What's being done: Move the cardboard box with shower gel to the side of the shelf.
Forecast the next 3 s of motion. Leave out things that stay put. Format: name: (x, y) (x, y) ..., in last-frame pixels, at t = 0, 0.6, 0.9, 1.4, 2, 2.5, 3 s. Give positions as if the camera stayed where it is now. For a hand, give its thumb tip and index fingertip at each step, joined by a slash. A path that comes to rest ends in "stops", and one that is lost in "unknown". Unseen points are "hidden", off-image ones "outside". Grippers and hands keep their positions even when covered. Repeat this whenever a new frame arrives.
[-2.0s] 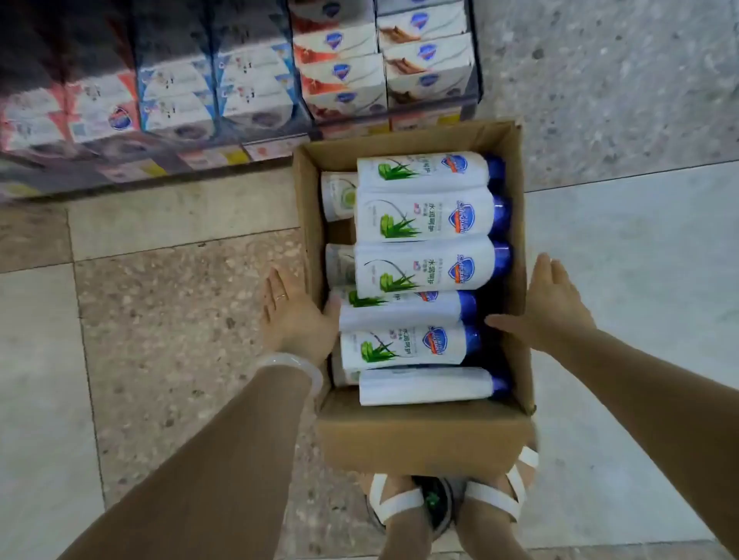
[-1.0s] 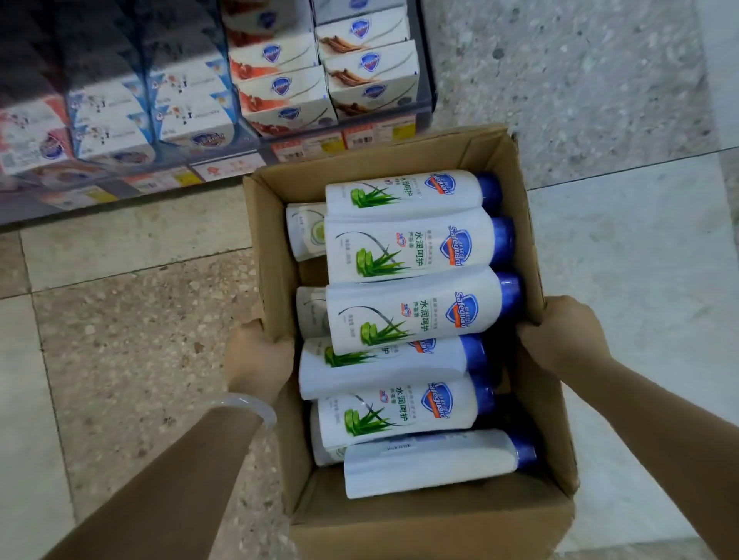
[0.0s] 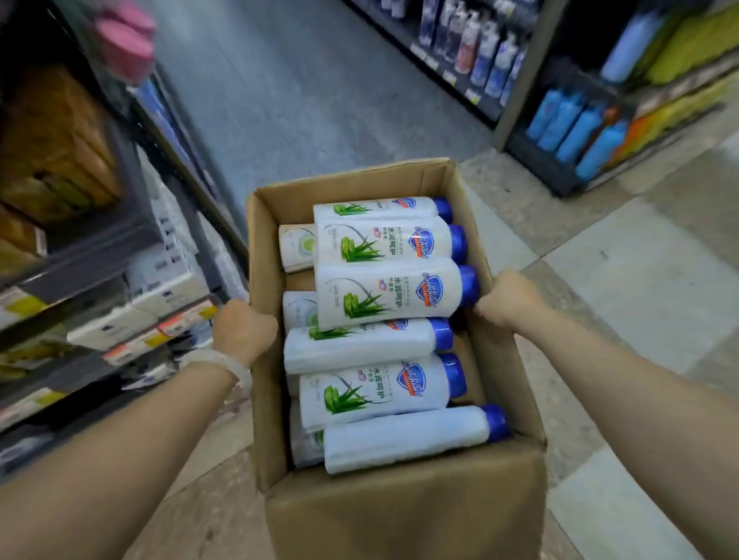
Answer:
open cardboard box: (387, 352) (393, 115) (357, 33) outside outside outside outside
left hand: (258, 324)/(258, 326) (292, 120)/(295, 115) (273, 36)/(277, 38) outside outside outside outside
right hand: (483, 304)/(488, 295) (474, 94)/(475, 91) (421, 7)/(423, 11) outside outside outside outside

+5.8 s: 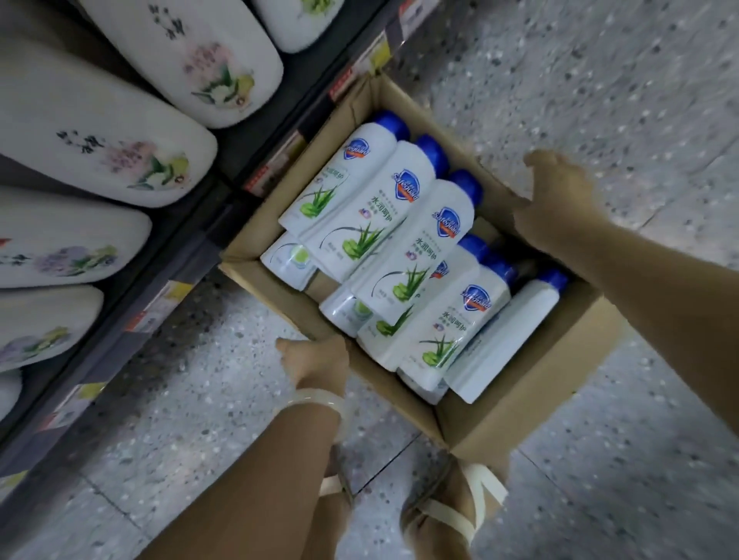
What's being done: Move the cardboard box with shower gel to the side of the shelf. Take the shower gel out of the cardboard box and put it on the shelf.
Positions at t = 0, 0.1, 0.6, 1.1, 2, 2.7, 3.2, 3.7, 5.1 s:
open cardboard box: (416, 266) (408, 273) (427, 294) (427, 294) (427, 294) (427, 294) hidden hidden hidden
white aloe shower gel bottle with blue cap: (379, 211) (379, 211) (379, 211) (388, 204) (432, 139) hidden hidden hidden hidden
white aloe shower gel bottle with blue cap: (420, 248) (420, 248) (420, 248) (424, 246) (554, 199) hidden hidden hidden hidden
left hand: (327, 340)/(281, 341) (310, 318)/(258, 299) (373, 223)/(346, 181) (377, 251)/(345, 196) (454, 245)/(447, 180) unknown
right hand: (526, 204)/(531, 161) (538, 241)/(537, 209) (404, 249)/(441, 257) (382, 242)/(418, 269) (459, 240)/(508, 221) unknown

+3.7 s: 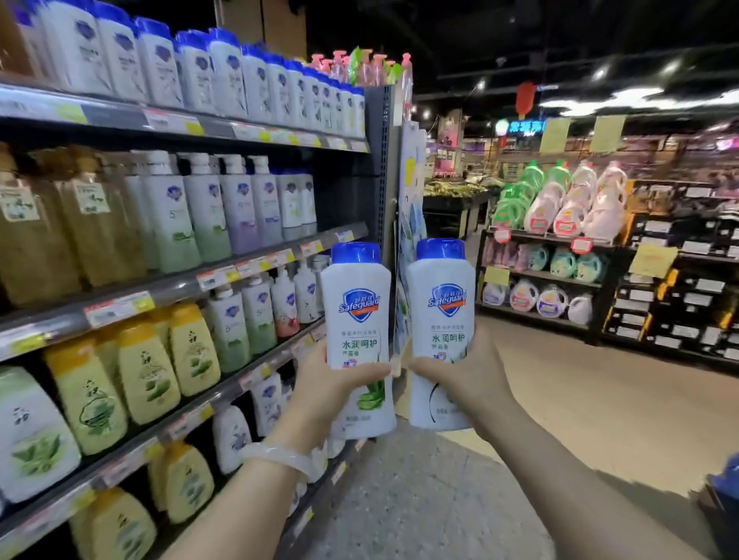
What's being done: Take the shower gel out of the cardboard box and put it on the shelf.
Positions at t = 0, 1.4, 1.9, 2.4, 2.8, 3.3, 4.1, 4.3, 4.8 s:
white aloe shower gel bottle with blue cap: (358, 341) (329, 212) (314, 203) (314, 197) (303, 195) (286, 198) (275, 200) stops
white aloe shower gel bottle with blue cap: (440, 335) (347, 210) (295, 196) stops
left hand: (388, 375)/(375, 346) (338, 226)/(326, 218) (318, 219)/(304, 216) (316, 212)/(304, 208) (304, 210)/(293, 201) (289, 215)/(272, 205) (280, 226)/(260, 217) stops
right hand: (406, 366)/(439, 333) (337, 224)/(342, 215) (288, 212)/(291, 199) (278, 216)/(283, 204) (296, 226)/(294, 209) (301, 227)/(297, 213) (283, 224)/(288, 211) (282, 224)/(286, 212) (286, 227)/(285, 217)

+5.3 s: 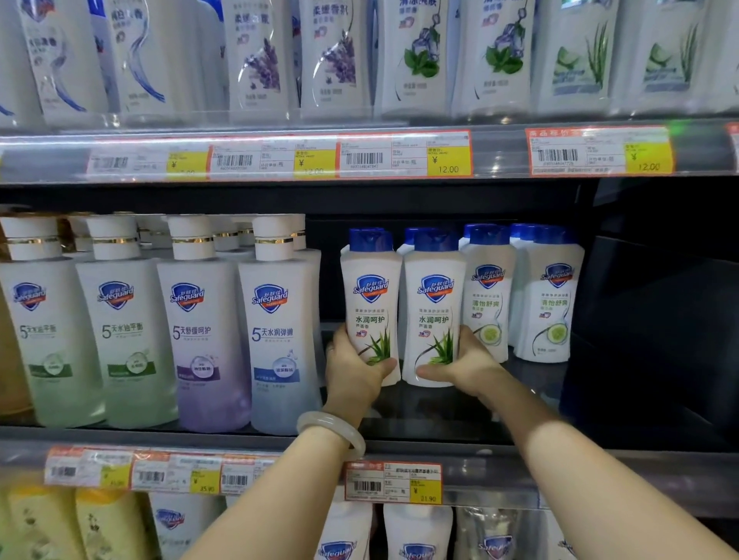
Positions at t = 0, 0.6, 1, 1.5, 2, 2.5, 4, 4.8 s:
white aloe shower gel bottle with blue cap: (372, 308) (372, 307) (370, 308) (364, 327) stops
white aloe shower gel bottle with blue cap: (433, 308) (432, 310) (433, 310) (427, 323) stops
left hand: (397, 362)/(358, 328) (395, 363)/(354, 330) (406, 373)/(370, 326) outside unknown
right hand: (415, 373)/(439, 338) (400, 365)/(454, 333) (431, 370)/(466, 325) outside unknown

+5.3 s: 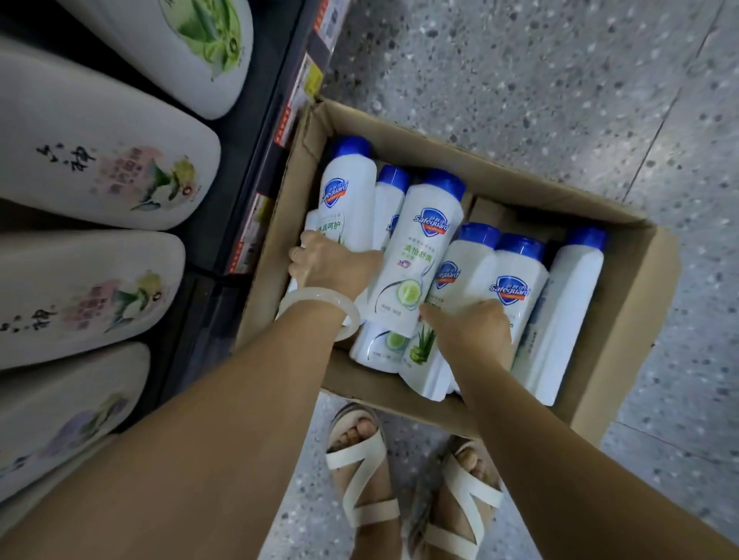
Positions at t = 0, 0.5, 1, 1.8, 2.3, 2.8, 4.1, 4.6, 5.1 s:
white aloe shower gel bottle with blue cap: (337, 225) (358, 256) hidden hidden hidden hidden hidden hidden hidden
left hand: (375, 254)/(317, 241) (411, 282)/(345, 262) unknown
right hand: (420, 301)/(467, 307) (439, 315)/(447, 301) unknown

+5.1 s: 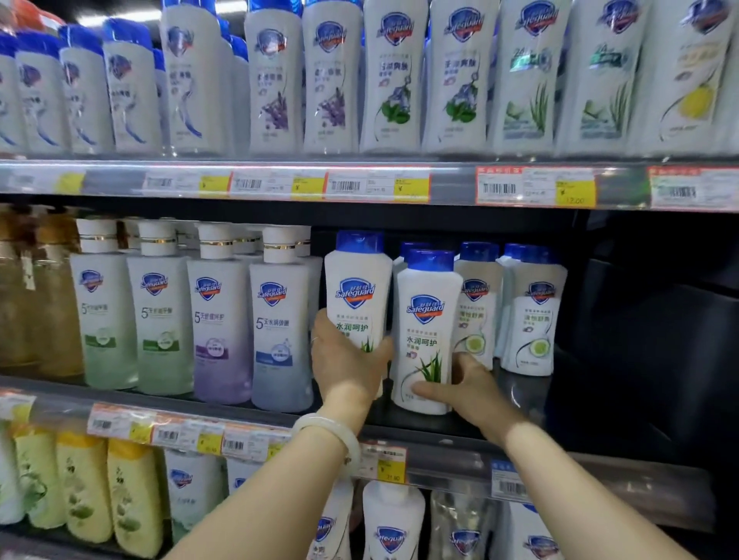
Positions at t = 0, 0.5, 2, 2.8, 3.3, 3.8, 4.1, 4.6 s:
white aloe shower gel bottle with blue cap: (357, 314) (356, 323) (356, 323) (350, 320) (343, 332) hidden hidden hidden
white aloe shower gel bottle with blue cap: (424, 331) (425, 331) (420, 326) (420, 325) (409, 335) hidden hidden hidden
left hand: (390, 334)/(342, 314) (390, 362)/(323, 330) (384, 375)/(340, 348) (379, 375)/(328, 326) (270, 476)/(249, 419) outside unknown
right hand: (411, 386)/(427, 359) (412, 387)/(428, 357) (411, 379)/(427, 357) (420, 388)/(463, 355) (298, 448)/(311, 409) outside unknown

